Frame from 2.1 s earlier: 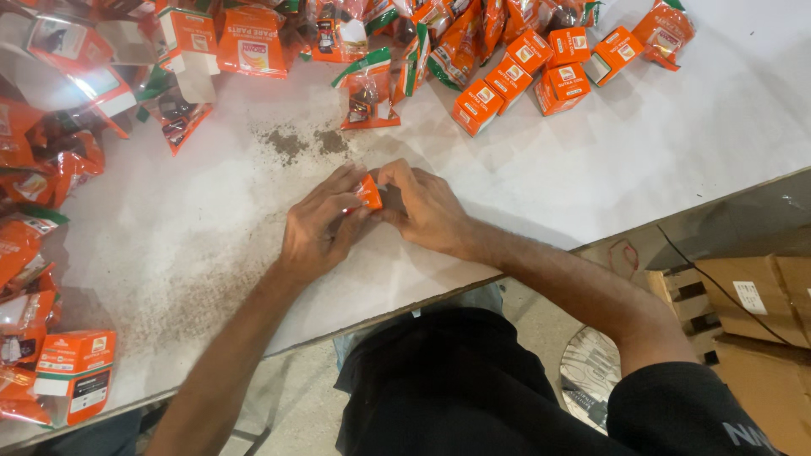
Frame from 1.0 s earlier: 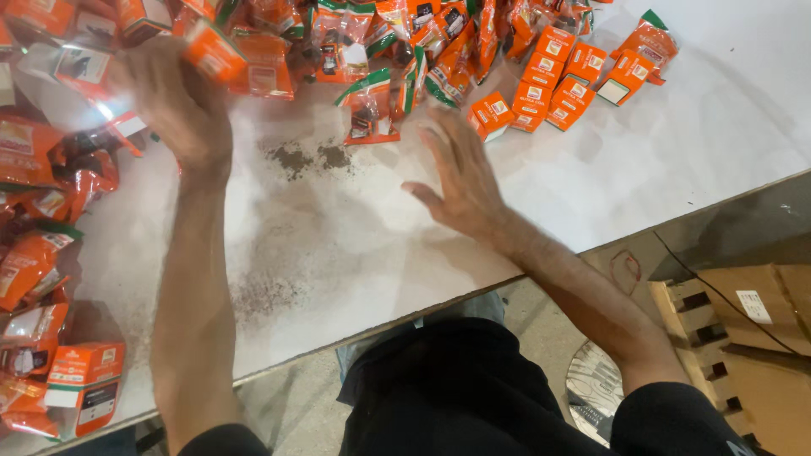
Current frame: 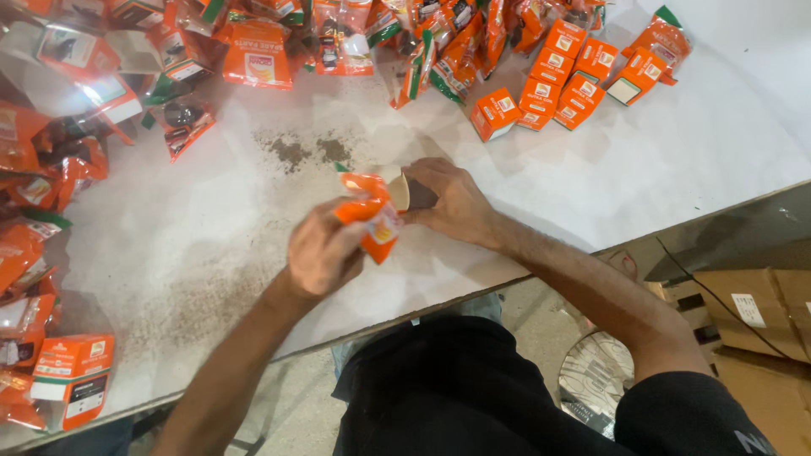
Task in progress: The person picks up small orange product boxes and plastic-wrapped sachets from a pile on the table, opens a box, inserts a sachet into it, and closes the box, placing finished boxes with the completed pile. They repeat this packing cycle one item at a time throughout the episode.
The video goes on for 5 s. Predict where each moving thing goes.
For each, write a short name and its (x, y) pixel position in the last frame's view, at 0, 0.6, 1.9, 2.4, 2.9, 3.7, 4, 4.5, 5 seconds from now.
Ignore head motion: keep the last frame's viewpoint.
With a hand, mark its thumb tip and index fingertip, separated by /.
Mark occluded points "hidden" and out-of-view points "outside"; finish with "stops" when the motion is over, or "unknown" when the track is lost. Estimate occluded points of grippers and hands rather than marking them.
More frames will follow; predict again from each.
small orange box: (411, 191) (399, 195) (390, 205) (394, 202) (460, 116) stops
small orange box: (79, 51) (79, 51) (79, 51) (79, 51) (90, 49) (382, 197) (383, 193) (387, 196) (375, 192)
orange and green plastic sachet: (369, 215) (397, 199) hidden hidden hidden hidden hidden hidden hidden
orange and green plastic sachet: (184, 123) (184, 123) (184, 123) (184, 123) (184, 123) (281, 181) (358, 206) (383, 199) (375, 190)
left hand: (358, 217)/(348, 207) (394, 185)/(384, 174) (390, 221)/(389, 193) (392, 234)/(380, 221) (139, 64)/(57, 21) (279, 202)/(283, 164) (372, 222)/(348, 213) (377, 207)/(368, 198) (370, 187)/(380, 174)
right hand: (404, 220)/(402, 171) (393, 226)/(392, 173) (399, 221)/(402, 183) (409, 221)/(395, 203) (397, 200)/(402, 157) (392, 223)/(392, 158) (394, 222)/(394, 172) (387, 224)/(385, 177) (388, 223)/(393, 162)

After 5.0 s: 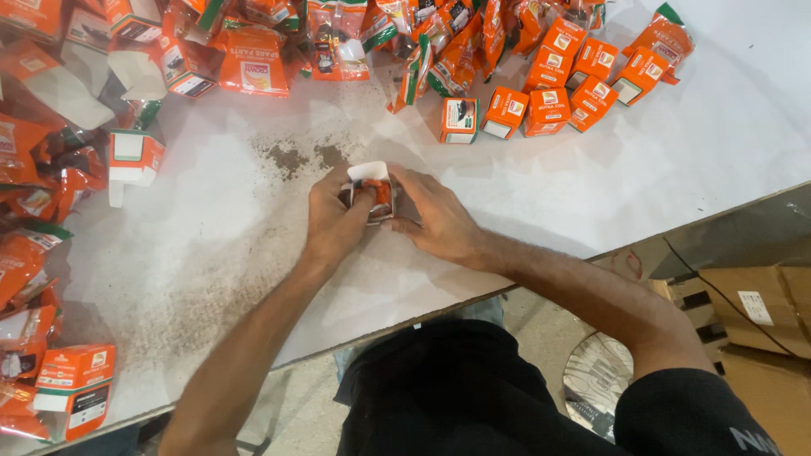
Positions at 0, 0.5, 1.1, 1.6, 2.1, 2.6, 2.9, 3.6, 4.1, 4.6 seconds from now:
small orange box: (373, 198) (377, 202) (390, 201) (389, 202) (390, 207) (536, 119) stops
small orange box: (134, 157) (134, 157) (134, 157) (134, 157) (134, 157) (148, 151) (343, 175) (373, 201) (369, 200) (358, 198)
orange and green plastic sachet: (253, 63) (253, 63) (253, 63) (253, 63) (253, 63) (253, 63) (253, 63) (309, 191) hidden hidden
small orange box: (546, 111) (546, 111) (546, 111) (546, 111) (546, 111) (605, 119) stops
small orange box: (590, 103) (590, 103) (590, 103) (590, 103) (590, 103) (647, 117) stops
left hand: (369, 192)/(379, 178) (366, 189)/(367, 187) (383, 214)/(381, 197) (379, 220)/(375, 209) (374, 228)/(377, 213) (175, 160)/(124, 137) (341, 158)/(325, 131) (307, 209)/(303, 199) (371, 204)/(365, 193) (357, 200)/(364, 180)
right hand: (388, 227)/(392, 166) (390, 225)/(379, 192) (389, 220)/(402, 183) (391, 225)/(394, 184) (384, 229)/(381, 164) (492, 141)/(513, 94) (373, 205)/(358, 149) (381, 229)/(375, 177) (381, 229)/(374, 179) (379, 226)/(367, 193)

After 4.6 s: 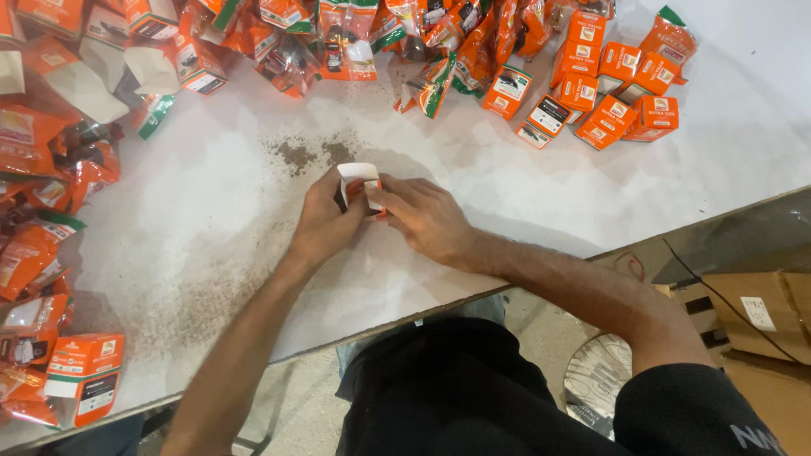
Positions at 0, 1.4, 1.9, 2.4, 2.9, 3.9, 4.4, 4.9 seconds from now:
small orange box: (364, 195) (476, 113) (571, 66) stops
small orange box: (151, 70) (151, 70) (390, 161) (377, 174) (372, 186) (366, 191) (381, 189) (394, 165)
orange and green plastic sachet: (288, 63) (288, 63) (288, 63) (317, 118) (373, 192) hidden hidden hidden
left hand: (362, 197)/(370, 178) (171, 113)/(156, 62) (377, 155)/(377, 149) (326, 113)/(318, 95) (366, 208)/(374, 181) (359, 184)/(364, 174) (374, 205)/(371, 192) (355, 211)/(346, 190)
right hand: (383, 223)/(372, 191) (433, 158)/(439, 123) (391, 195)/(399, 134) (386, 202)/(384, 157) (384, 213)/(373, 171) (385, 217)/(371, 181) (382, 212)/(388, 163) (402, 192)/(399, 143)

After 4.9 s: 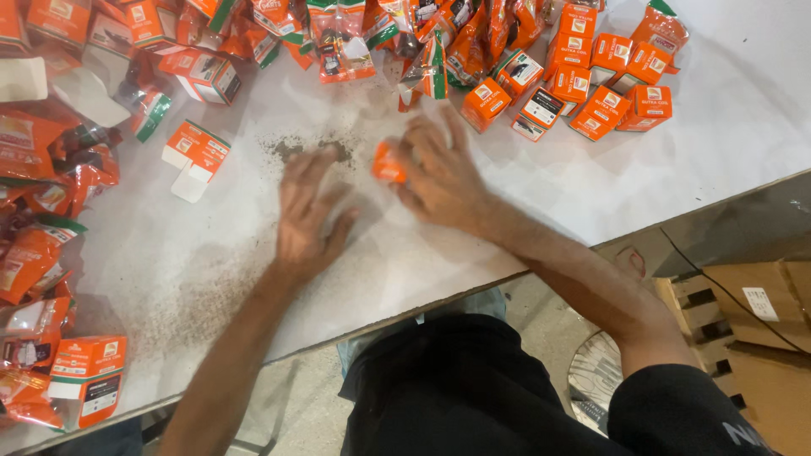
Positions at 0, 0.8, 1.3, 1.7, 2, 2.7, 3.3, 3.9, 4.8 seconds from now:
small orange box: (390, 162) (541, 93) stops
small orange box: (196, 152) (384, 121) (365, 108) (378, 118) (355, 157) (365, 180) (347, 179) stops
orange and green plastic sachet: (341, 42) (338, 30) (345, 60) (352, 102) (270, 154) (357, 176) (353, 183) hidden hidden
left hand: (353, 209)/(344, 189) (372, 81)/(371, 42) (325, 74)/(343, 21) (355, 118)/(368, 79) (288, 161)/(274, 141) (361, 199)/(356, 186) (346, 170)/(348, 165) (349, 171)/(356, 162) (354, 211)/(350, 190)
right hand: (400, 190)/(395, 141) (404, 175)/(406, 125) (354, 145)/(358, 100) (355, 141)/(373, 104) (362, 181)/(358, 136) (370, 212)/(364, 166) (369, 207)/(364, 155) (374, 207)/(364, 180) (362, 212)/(346, 164)

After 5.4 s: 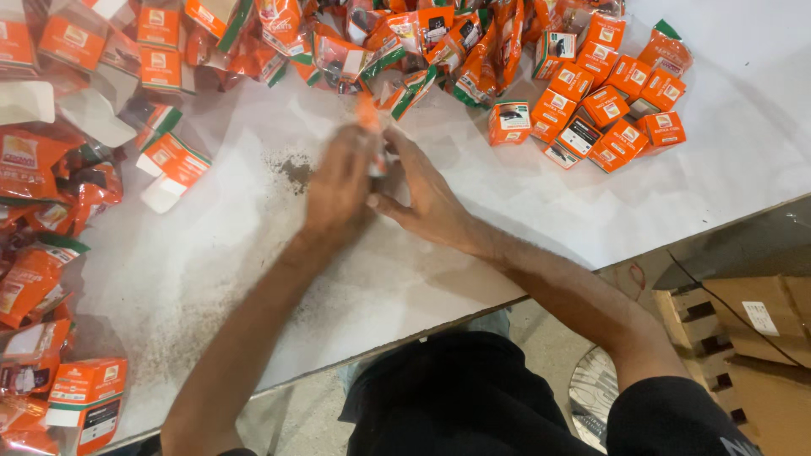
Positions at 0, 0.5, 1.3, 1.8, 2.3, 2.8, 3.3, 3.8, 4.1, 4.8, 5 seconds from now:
small orange box: (374, 146) (382, 172) (387, 193) (366, 188) (368, 190) (379, 193) (474, 119) stops
small orange box: (174, 165) (174, 165) (174, 165) (174, 165) (174, 165) (174, 165) (181, 163) (412, 146) (424, 141) (381, 187) (376, 187)
orange and green plastic sachet: (340, 61) (332, 57) (376, 196) hidden hidden hidden hidden hidden hidden hidden hidden
orange and green plastic sachet: (408, 92) (408, 92) (408, 92) (408, 92) (408, 92) (408, 92) (408, 92) (408, 92) (391, 116) (376, 203) (372, 197)
left hand: (364, 174)/(367, 130) (354, 97)/(351, 52) (382, 201)/(377, 185) (371, 172)/(365, 174) (365, 187)/(363, 168) (376, 210)/(367, 197) (230, 171)/(169, 133) (359, 128)/(373, 75) (384, 156)/(396, 128) (374, 228)/(379, 190) (377, 212)/(380, 192)
right hand: (375, 201)/(388, 139) (388, 197)/(393, 149) (384, 222)/(378, 178) (388, 216)/(376, 174) (387, 216)/(375, 183) (385, 213)/(381, 180) (449, 154)/(454, 123) (410, 172)/(419, 128) (411, 175)/(429, 126) (386, 220)/(378, 181) (384, 223)/(377, 181)

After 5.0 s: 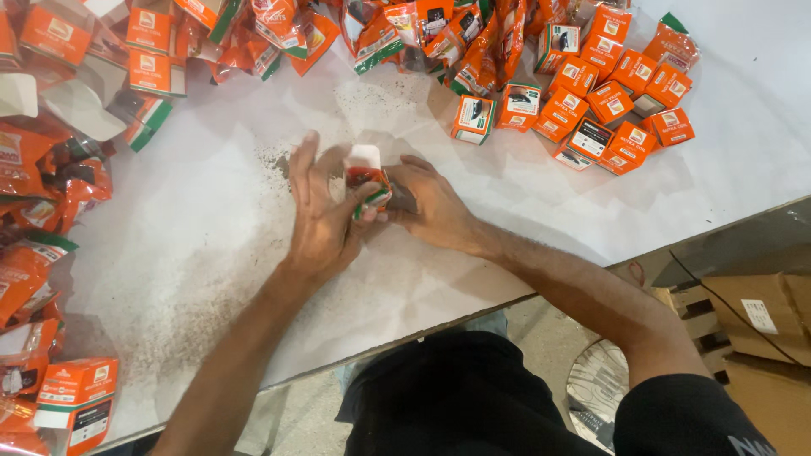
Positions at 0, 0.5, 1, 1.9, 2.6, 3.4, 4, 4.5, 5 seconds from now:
small orange box: (583, 143) (583, 143) (583, 143) (583, 143) (617, 158) (644, 186) stops
small orange box: (373, 185) (366, 184) (365, 189) (375, 195) (502, 115) (541, 97) stops
small orange box: hidden hidden hidden hidden (265, 145) (395, 175) (372, 185) stops
orange and green plastic sachet: (313, 42) (313, 42) (313, 42) (313, 42) (313, 42) (315, 25) (312, 160) (371, 195) (376, 195)
left hand: (375, 209)/(378, 188) (362, 177)/(368, 164) (347, 182)/(361, 180) (374, 209)/(371, 199) (283, 174)/(251, 131) (329, 50)/outside (322, 168)/(307, 140) (376, 208)/(370, 184) (372, 192)/(372, 183)
right hand: (382, 220)/(375, 177) (385, 214)/(385, 154) (390, 216)/(370, 178) (382, 213)/(394, 180) (487, 128)/(509, 80) (385, 193)/(394, 143) (391, 210)/(385, 163) (395, 216)/(385, 168) (390, 214)/(380, 167)

